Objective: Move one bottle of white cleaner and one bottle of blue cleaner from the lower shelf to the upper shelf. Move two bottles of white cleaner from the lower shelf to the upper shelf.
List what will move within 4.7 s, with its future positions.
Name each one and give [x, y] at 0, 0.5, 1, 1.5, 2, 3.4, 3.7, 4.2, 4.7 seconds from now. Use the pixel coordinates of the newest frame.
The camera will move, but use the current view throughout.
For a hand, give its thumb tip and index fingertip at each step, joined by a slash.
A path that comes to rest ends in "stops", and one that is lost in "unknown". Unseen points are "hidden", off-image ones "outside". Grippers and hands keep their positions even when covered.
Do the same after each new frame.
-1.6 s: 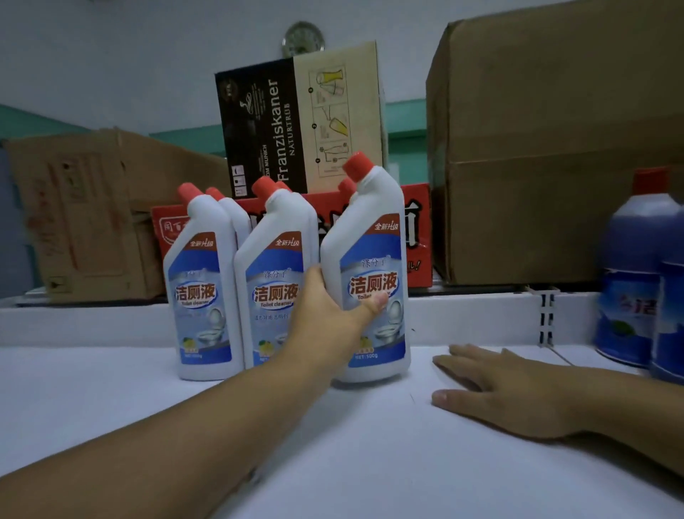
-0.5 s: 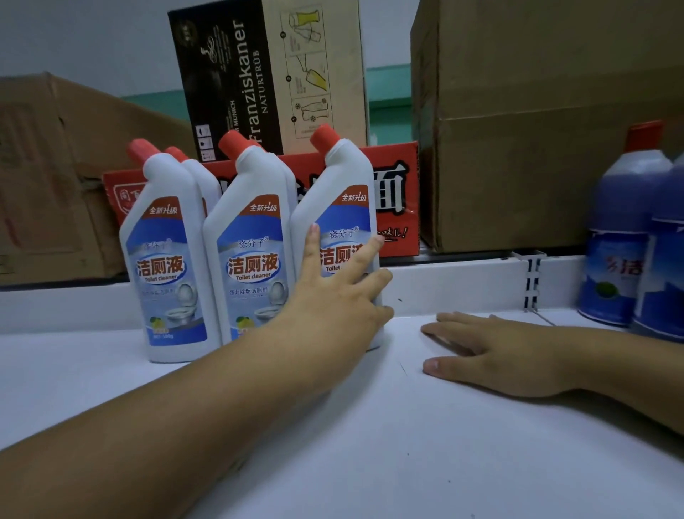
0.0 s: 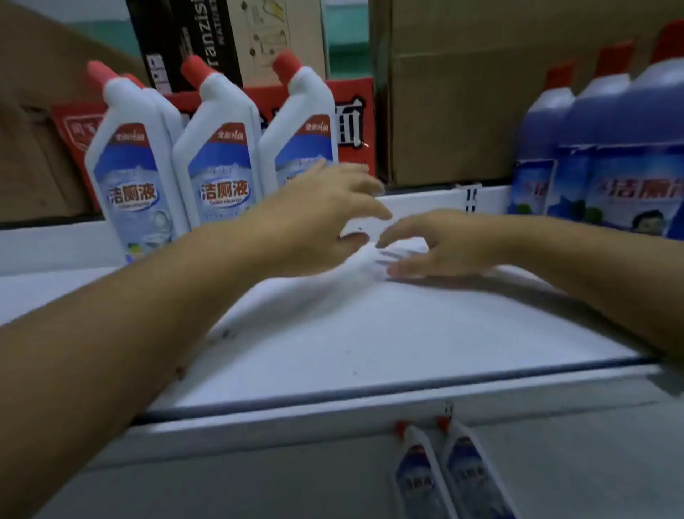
white angled-neck cleaner bottle: [420, 476] [420, 476] [426, 508] outside outside [118, 209] [129, 205] [112, 202] [36, 234]
white angled-neck cleaner bottle: [473, 473] [473, 473] [476, 500] outside outside [218, 196] [218, 194] [212, 192] [164, 213]
left hand: [377, 228]/[402, 198] outside [450, 517]/[423, 506] outside outside [129, 246]/[91, 191] [147, 271]/[103, 200] [139, 250]/[33, 159] outside
right hand: [378, 267]/[369, 247] outside [480, 504]/[500, 510] outside outside [193, 235]/[228, 187] [196, 236]/[242, 168] [195, 232]/[242, 187] outside

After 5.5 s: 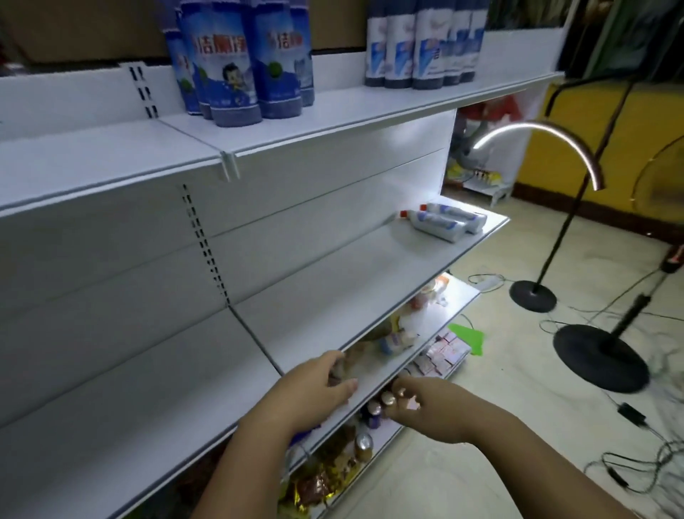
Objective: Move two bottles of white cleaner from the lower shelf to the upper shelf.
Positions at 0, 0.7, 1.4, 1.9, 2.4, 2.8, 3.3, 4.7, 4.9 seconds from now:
white angled-neck cleaner bottle: [434, 225] [434, 225] [434, 225] [434, 225] [437, 226] [445, 222] [478, 235] outside hidden
white angled-neck cleaner bottle: [456, 216] [456, 216] [456, 216] [456, 216] [453, 220] [453, 219] [462, 219] outside outside
left hand: [361, 376]/[350, 347] [496, 295]/[476, 282] [497, 227]/[482, 224] [483, 214]/[476, 215] [444, 218]/[415, 224] [457, 218]/[443, 224] [485, 230]/[465, 236] [21, 1]/outside unknown
right hand: [385, 409]/[388, 391] [526, 311]/[516, 302] [523, 245]/[514, 243] [499, 218]/[492, 220] [467, 212]/[466, 213] [460, 213]/[461, 214] [492, 209]/[463, 222] outside outside

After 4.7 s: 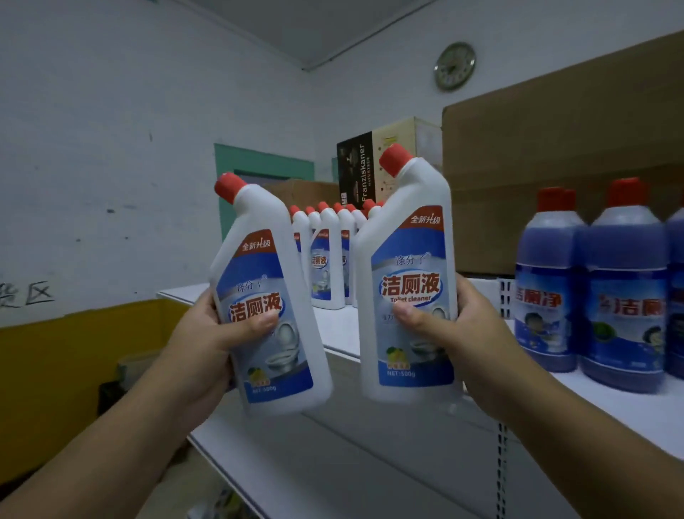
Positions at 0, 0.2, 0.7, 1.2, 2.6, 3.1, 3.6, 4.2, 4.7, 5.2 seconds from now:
white angled-neck cleaner bottle: [300, 246] [300, 246] [300, 246] [300, 246] [300, 246] [300, 246] [297, 260] [294, 259] [308, 263] [297, 257]
white angled-neck cleaner bottle: [267, 303] [246, 276] [301, 252] [332, 261] [366, 258] [356, 259] stops
white angled-neck cleaner bottle: [408, 280] [374, 254] [402, 215] [417, 250] [409, 252] stops
left hand: [278, 318]/[272, 284] [246, 285]/[248, 257] [297, 260]/[301, 238] [327, 268]/[333, 247] [359, 310]/[374, 298] [333, 299]/[351, 285] [295, 279]/[308, 247] [282, 279]/[311, 259] [306, 289]/[315, 260] [271, 265]/[292, 233]
right hand: [397, 312]/[404, 276] [357, 274]/[375, 251] [384, 228]/[408, 215] [402, 257]/[423, 253] [372, 318]/[393, 308] [365, 311]/[389, 304] [317, 299]/[314, 276] [311, 284]/[321, 278] unknown

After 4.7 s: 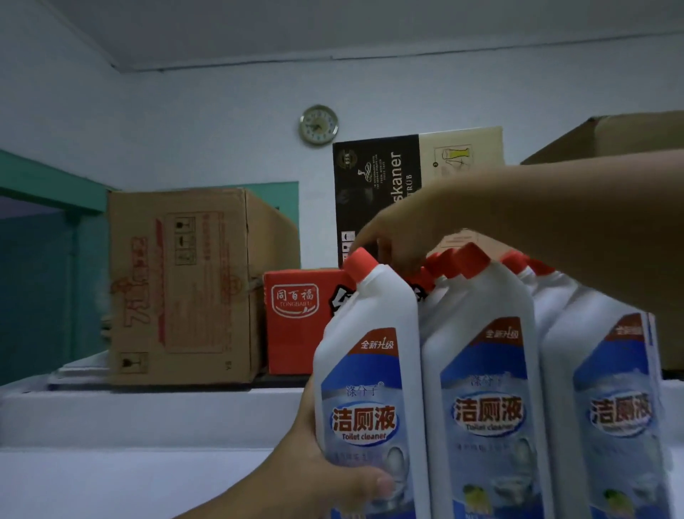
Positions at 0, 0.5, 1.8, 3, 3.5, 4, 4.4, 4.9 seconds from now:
white angled-neck cleaner bottle: [604, 396] [604, 396] [604, 396] hidden hidden [628, 387] [625, 395] [605, 394]
left hand: [396, 490]/[364, 385] [375, 477]/[321, 322] outside/[586, 454] unknown

